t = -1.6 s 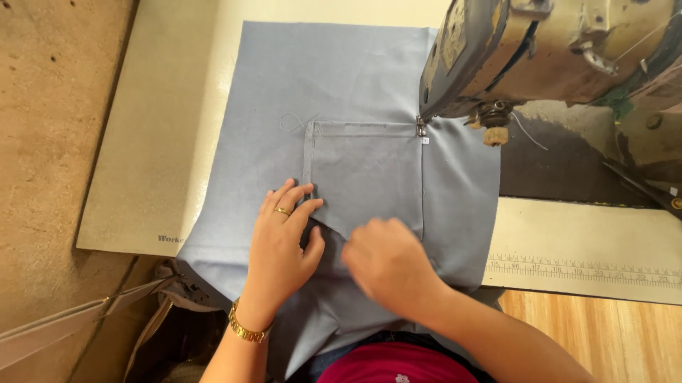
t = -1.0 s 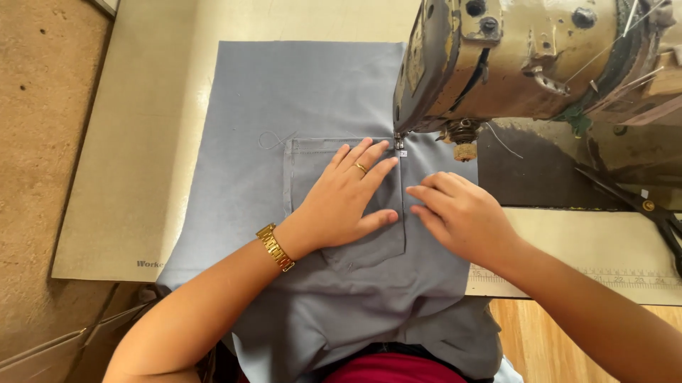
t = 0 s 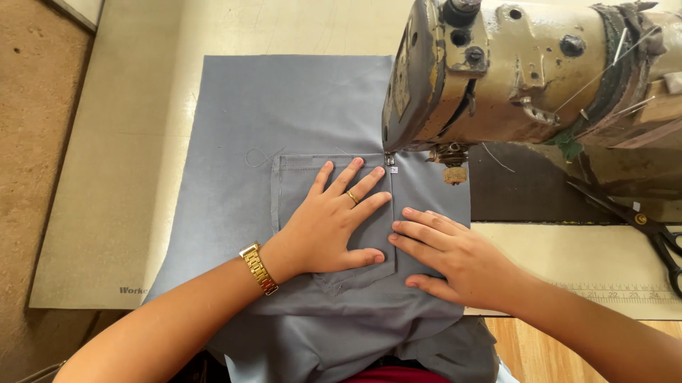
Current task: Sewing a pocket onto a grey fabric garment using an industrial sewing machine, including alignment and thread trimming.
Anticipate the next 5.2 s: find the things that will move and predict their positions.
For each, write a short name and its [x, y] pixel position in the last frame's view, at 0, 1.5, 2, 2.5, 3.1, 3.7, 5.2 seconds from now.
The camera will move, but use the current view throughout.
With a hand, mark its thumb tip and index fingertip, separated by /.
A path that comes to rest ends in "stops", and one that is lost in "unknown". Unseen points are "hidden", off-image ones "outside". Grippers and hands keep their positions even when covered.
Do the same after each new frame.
grey fabric garment panel: [320, 287] [323, 243] [317, 248] [318, 248] [319, 252] [321, 253] [323, 231]
grey fabric pocket piece: [332, 216] [337, 163] [334, 165] [334, 165] [335, 159] [332, 166] [336, 149]
left hand: [384, 262]/[388, 196] [382, 200]/[378, 143] [299, 268]/[251, 208] [288, 273]/[256, 205] [316, 187]/[303, 186] [292, 228]/[283, 209] [390, 187]/[386, 133]
right hand: [405, 282]/[394, 241] [411, 230]/[397, 188] [380, 371]/[370, 334] [454, 378]/[436, 336] [380, 237]/[372, 209] [384, 239]/[372, 214] [405, 233]/[392, 194]

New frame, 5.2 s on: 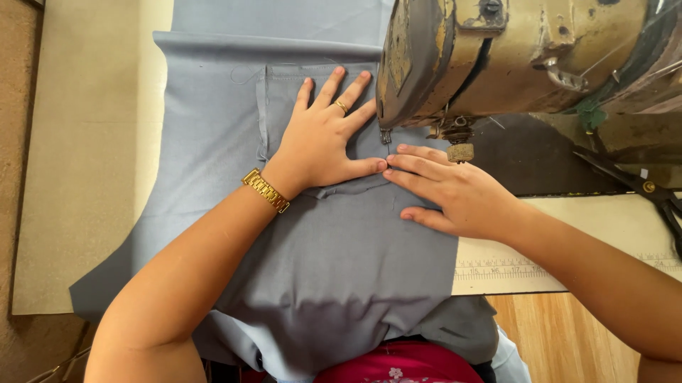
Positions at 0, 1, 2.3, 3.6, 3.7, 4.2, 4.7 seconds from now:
grey fabric garment panel: [314, 218] [308, 224] [311, 241] [318, 235] [318, 237] [320, 220] [313, 215]
grey fabric pocket piece: [323, 128] [324, 127] [322, 113] stops
left hand: [384, 167]/[377, 107] [244, 253]/[181, 205] [381, 162]/[368, 158] [333, 170]/[332, 171] [337, 175]/[338, 175] [378, 160]/[376, 111] [378, 159]/[386, 104]
right hand: [401, 216]/[387, 175] [410, 351]/[394, 324] [391, 156]/[383, 151] [387, 163]/[385, 157] [388, 166]/[389, 165] [409, 180]/[394, 162] [416, 185]/[394, 163]

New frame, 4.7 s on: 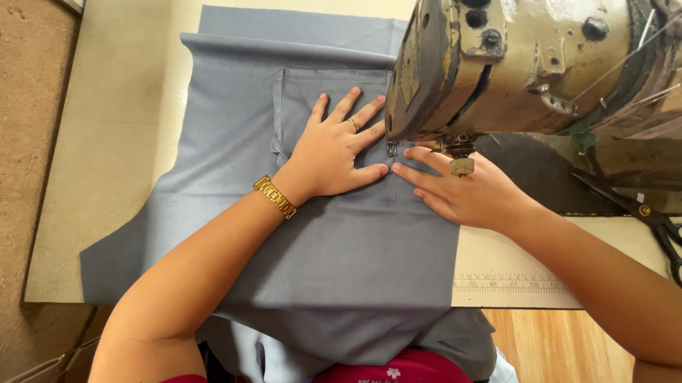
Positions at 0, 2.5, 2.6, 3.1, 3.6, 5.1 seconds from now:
grey fabric garment panel: [320, 218] [317, 209] [321, 216] [313, 219] [303, 220] [318, 224]
grey fabric pocket piece: [334, 122] [334, 104] stops
left hand: [384, 169]/[394, 118] [366, 142]/[362, 89] [331, 168]/[306, 102] [270, 224]/[215, 171] [292, 134]/[281, 144] [326, 156]/[322, 162]

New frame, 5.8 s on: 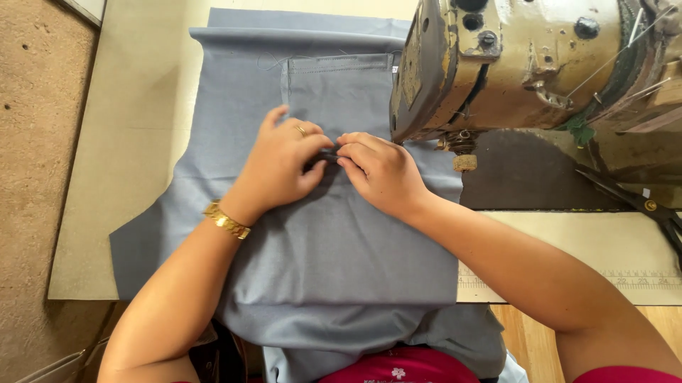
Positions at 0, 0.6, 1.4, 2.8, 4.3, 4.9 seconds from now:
grey fabric garment panel: [325, 213] [316, 207] [326, 240] [348, 227] [399, 248] [404, 236]
grey fabric pocket piece: [341, 106] [340, 105] [337, 115] [327, 131] [332, 189] [331, 158]
left hand: [320, 155]/[323, 148] [286, 133]/[283, 133] [336, 226]/[333, 149] [357, 173]/[365, 138] [385, 269]/[395, 211] [387, 230]/[393, 179]
right hand: [344, 156]/[343, 154] [342, 157]/[342, 156] [351, 190]/[341, 171] [452, 366]/[444, 327] [415, 266]/[400, 207] [417, 226]/[401, 174]

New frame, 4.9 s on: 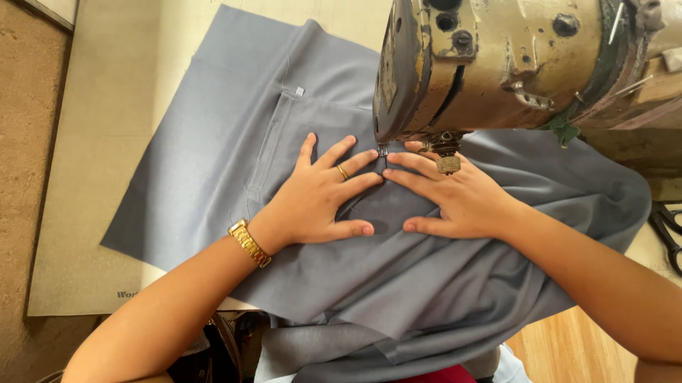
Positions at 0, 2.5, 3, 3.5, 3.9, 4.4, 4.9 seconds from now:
grey fabric garment panel: [392, 239] [399, 206] [399, 213] [406, 207] [401, 212] [406, 224] [408, 220]
grey fabric pocket piece: [314, 162] [316, 138] [314, 141] [319, 173] [315, 186] [325, 192] [322, 194]
left hand: [374, 234]/[379, 181] [370, 201]/[372, 149] [361, 154]/[372, 130] [379, 172]/[371, 127] [379, 185]/[369, 137] [392, 202]/[373, 135] [394, 209]/[373, 134]

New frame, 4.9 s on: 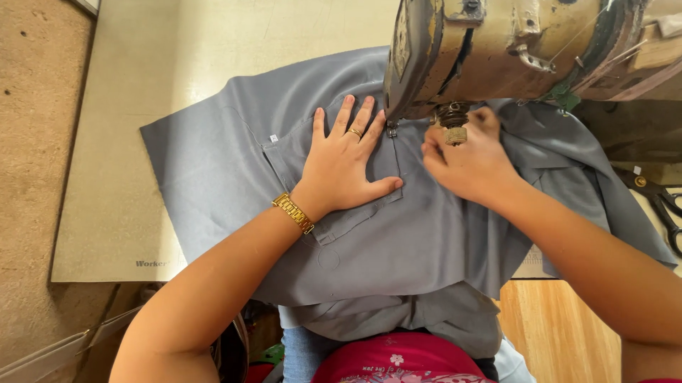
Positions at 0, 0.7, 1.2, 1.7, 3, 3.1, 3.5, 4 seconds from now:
grey fabric garment panel: [416, 197] [414, 201] [418, 196] [405, 207] [402, 195] [403, 193] [395, 199] [406, 173]
grey fabric pocket piece: [334, 170] [333, 170] [333, 168] [337, 170] [333, 150] [334, 148] [333, 144] [331, 142]
left hand: [402, 185]/[383, 113] [402, 188]/[384, 113] [404, 183]/[383, 108] [388, 198]/[389, 146] [380, 179]/[388, 140] [381, 175]/[384, 139] [367, 236]/[365, 158] [371, 226]/[372, 170]
right hand: [425, 149]/[438, 145] [413, 151]/[424, 147] [476, 296]/[507, 292] [411, 192]/[400, 155] [415, 184]/[398, 146] [415, 184]/[400, 146] [390, 213]/[383, 167] [408, 238]/[396, 227]

